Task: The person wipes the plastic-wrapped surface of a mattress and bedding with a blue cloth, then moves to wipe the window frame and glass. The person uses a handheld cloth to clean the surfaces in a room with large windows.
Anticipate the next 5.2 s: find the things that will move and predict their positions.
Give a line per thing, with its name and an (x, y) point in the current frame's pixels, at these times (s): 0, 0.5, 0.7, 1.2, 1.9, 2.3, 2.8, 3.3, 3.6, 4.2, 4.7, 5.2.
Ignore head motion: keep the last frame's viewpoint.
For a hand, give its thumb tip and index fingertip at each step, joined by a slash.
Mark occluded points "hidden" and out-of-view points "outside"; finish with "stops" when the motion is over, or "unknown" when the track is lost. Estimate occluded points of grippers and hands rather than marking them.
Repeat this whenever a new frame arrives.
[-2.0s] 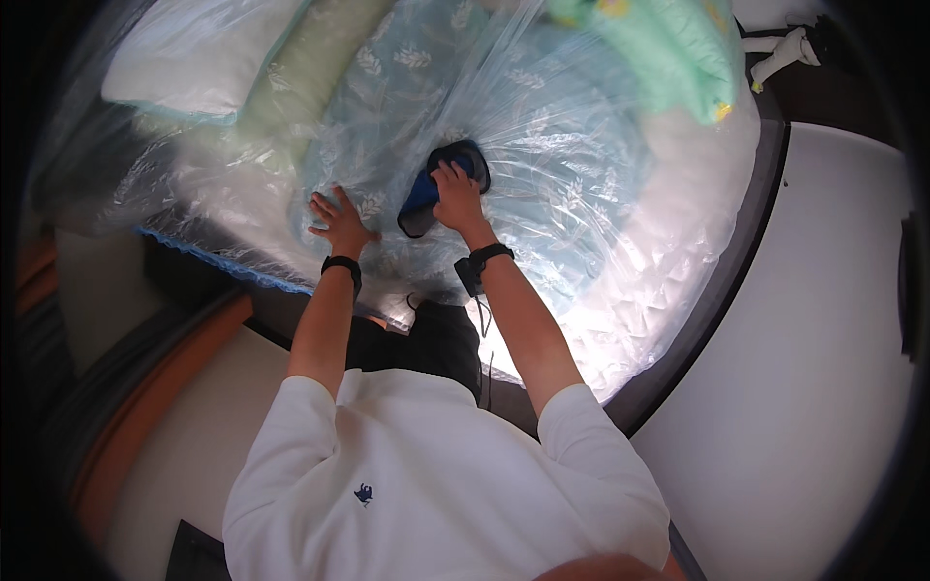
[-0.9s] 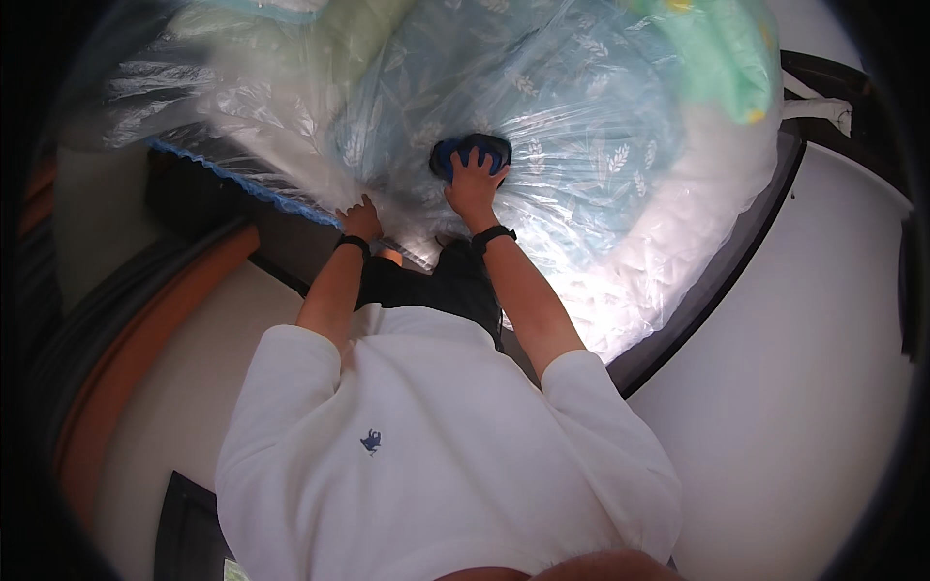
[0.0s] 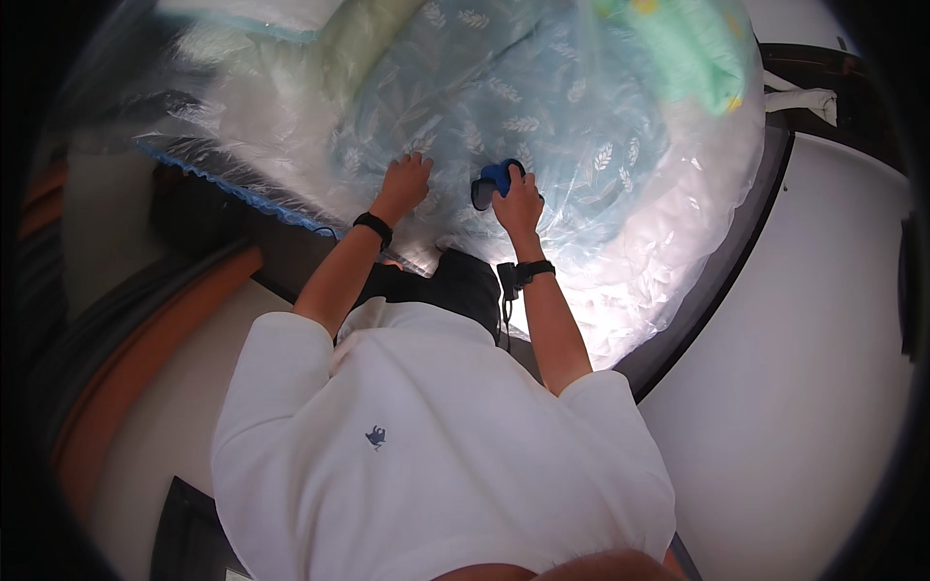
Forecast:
blue and grey cleaning cloth: (496, 183) (542, 209) (575, 202) (549, 198) (566, 212) (506, 167) (525, 208) (468, 138) (543, 204) (444, 135) (424, 113) (429, 113)
left hand: (417, 187)/(425, 167) (413, 202)/(423, 171) (418, 205)/(416, 173) (458, 193)/(442, 179) (446, 213)/(454, 181) (401, 168)/(402, 149) (386, 167)/(389, 141) (380, 207)/(368, 169) (390, 196)/(376, 170) (375, 151)/(373, 125) (365, 154)/(363, 131) (375, 173)/(363, 139)
right hand: (498, 197)/(511, 169) (562, 202)/(576, 187) (602, 190)/(621, 178) (535, 202)/(550, 173) (581, 205)/(612, 193) (510, 162)/(552, 141) (539, 189)/(567, 174) (471, 164)/(471, 126) (558, 198)/(572, 173) (424, 151)/(458, 119) (417, 137)/(427, 94) (425, 113)/(431, 74)

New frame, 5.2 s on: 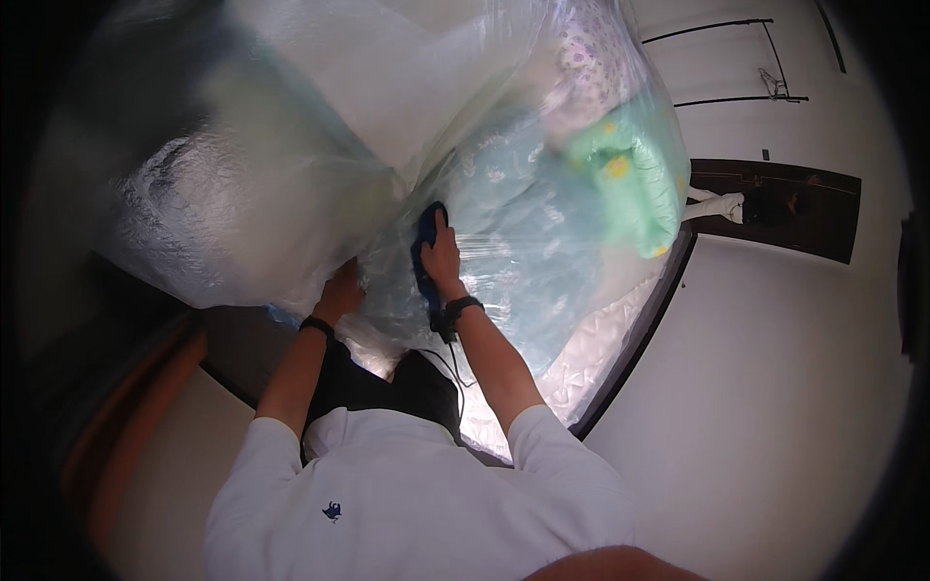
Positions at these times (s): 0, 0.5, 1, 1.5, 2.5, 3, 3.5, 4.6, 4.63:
blue and grey cleaning cloth: (429, 250) (401, 233) (507, 182) (447, 247) (339, 36) (416, 141) outside (436, 72) (439, 76)
left hand: (360, 291)/(352, 253) (380, 285)/(346, 240) (378, 283)/(342, 240) (377, 281)/(350, 252) (323, 13)/outside (336, 67)/(311, 9) (318, 63)/(298, 8) (316, 62)/(305, 3) (316, 64)/(306, 4)
right hand: (424, 249)/(438, 212) (397, 251)/(391, 219) (523, 154)/(535, 133) (437, 244)/(440, 213) (310, 16)/outside (457, 103)/(477, 101) (342, 18)/outside (407, 83)/(432, 76) (411, 85)/(435, 80)

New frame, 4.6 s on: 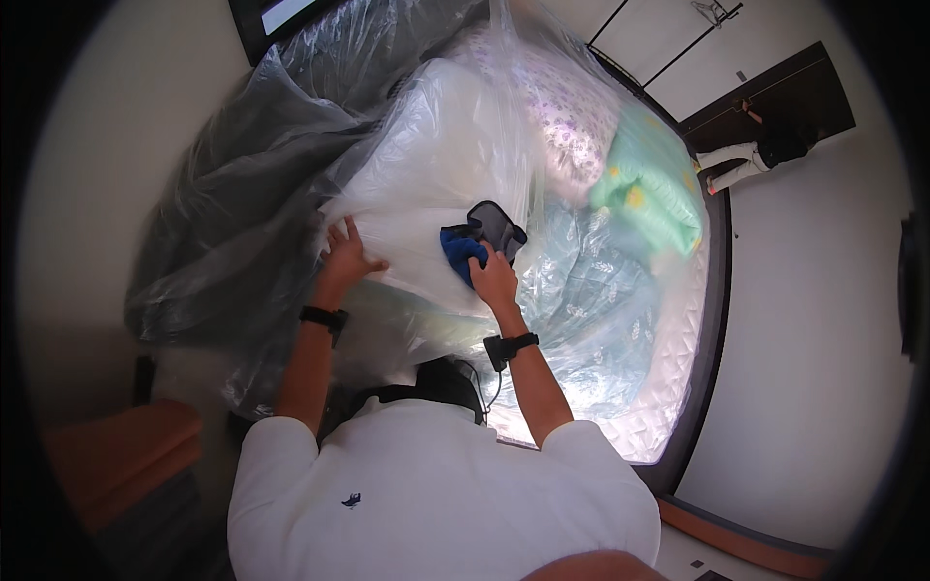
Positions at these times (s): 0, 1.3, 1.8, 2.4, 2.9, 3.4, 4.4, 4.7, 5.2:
blue and grey cleaning cloth: (481, 241) (418, 242) (469, 234) (467, 246) (405, 233) (463, 261) (137, 251) (128, 264) (173, 190)
left hand: (387, 268)/(343, 218) (367, 278)/(343, 218) (338, 266)/(323, 226) (373, 233)/(357, 211) (362, 235)/(350, 209) (361, 232)/(343, 204) (148, 261)/(137, 241) (224, 305)/(193, 258) (310, 235)/(290, 191)
right hand: (467, 260)/(479, 242) (392, 274)/(404, 237) (441, 239)/(459, 216) (451, 269)/(466, 243) (372, 265)/(383, 234) (451, 270)/(465, 247) (166, 268)/(135, 235) (138, 219)/(100, 193) (182, 173)/(149, 164)

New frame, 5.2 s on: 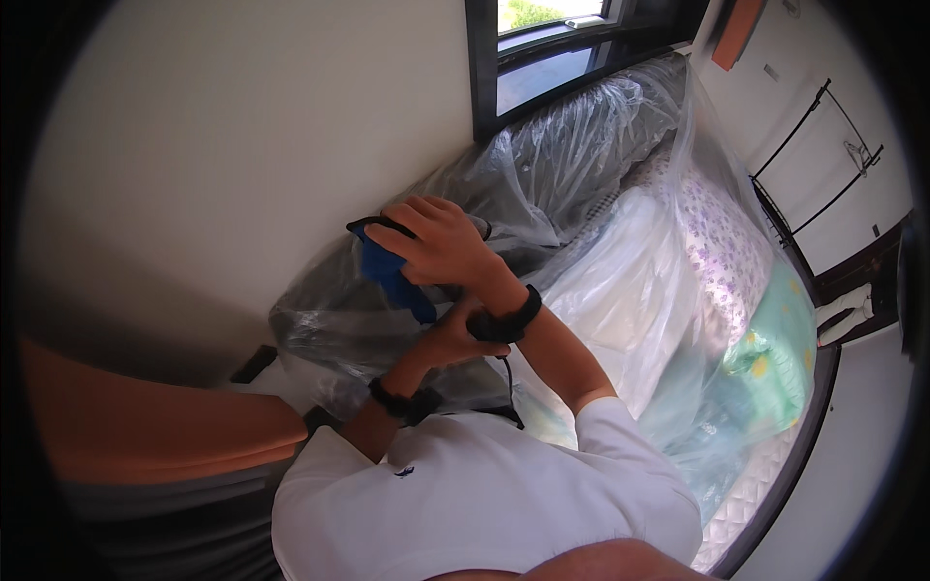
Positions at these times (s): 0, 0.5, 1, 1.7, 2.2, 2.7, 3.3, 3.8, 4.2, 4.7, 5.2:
blue and grey cleaning cloth: (391, 264) (377, 274) (405, 244) (352, 285) (356, 277) (387, 252) (394, 255) (345, 288) (331, 308) (364, 306) (534, 367)
left hand: (501, 350)/(490, 295) (335, 278)/(327, 263) (345, 280)/(337, 272) (317, 290)/(316, 270) (305, 287)/(306, 278) (309, 279)/(311, 281) (308, 277)/(303, 269) (288, 335)/(286, 326) (308, 322)/(286, 306) (328, 320)/(286, 304) (320, 335)/(301, 320)
right hand: (401, 248)/(372, 228) (371, 268)/(349, 245) (397, 230)/(382, 209) (342, 297)/(329, 273) (350, 281)/(329, 266) (377, 262)/(368, 241) (387, 266)/(383, 242) (314, 295)/(309, 269) (314, 307)/(304, 286) (362, 310)/(349, 287) (556, 371)/(567, 346)

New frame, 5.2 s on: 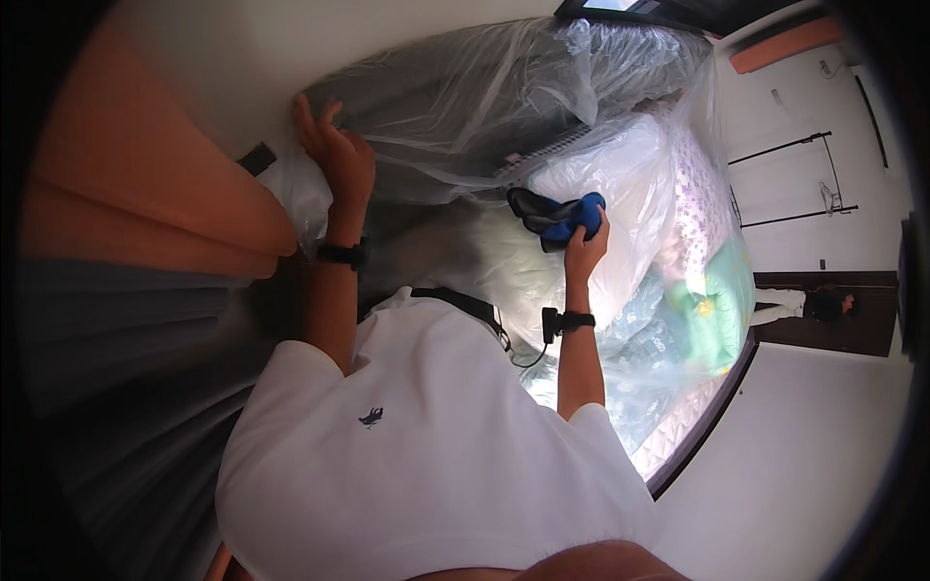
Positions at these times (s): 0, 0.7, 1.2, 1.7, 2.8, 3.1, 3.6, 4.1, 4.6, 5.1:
blue and grey cleaning cloth: (561, 218) (602, 254) (604, 276) (595, 270) (546, 252) (524, 229) (537, 280) (542, 298) (559, 319) (568, 265)
right hand: (582, 225)/(597, 205) (595, 269)/(613, 249) (617, 272)/(631, 257) (614, 257)/(631, 249) (546, 257)/(558, 236) (532, 231)/(549, 220) (549, 293)/(553, 274) (552, 333)/(567, 306) (553, 342)/(551, 336) (563, 257)/(581, 254)

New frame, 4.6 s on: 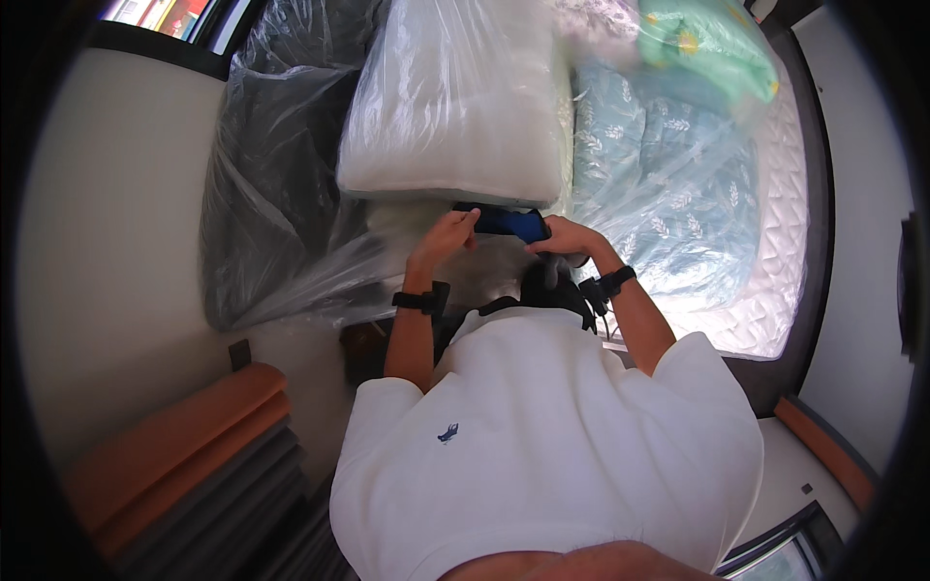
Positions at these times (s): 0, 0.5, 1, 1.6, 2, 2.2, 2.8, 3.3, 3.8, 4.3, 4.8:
blue and grey cleaning cloth: (511, 227) (472, 174) (553, 187) (589, 193) (591, 186) (507, 184) (507, 198) (591, 227) (684, 420) outside outside
left hand: (477, 210)/(471, 237) (402, 143)/(392, 123) (366, 135)/(364, 131) (359, 151)/(357, 157) (359, 154)/(377, 155) (363, 146)/(369, 155) (360, 153)/(366, 155) (336, 187)/(312, 190) (657, 387)/(698, 372) (594, 580)/outside outside
right hand: (527, 251)/(532, 240) (455, 177)/(475, 151) (543, 184)/(560, 162) (593, 194)/(598, 186) (587, 186)/(596, 164) (511, 199)/(516, 176) (509, 221)/(518, 194) (584, 256)/(608, 231) (669, 432)/(695, 424) (568, 547)/(561, 561) outside

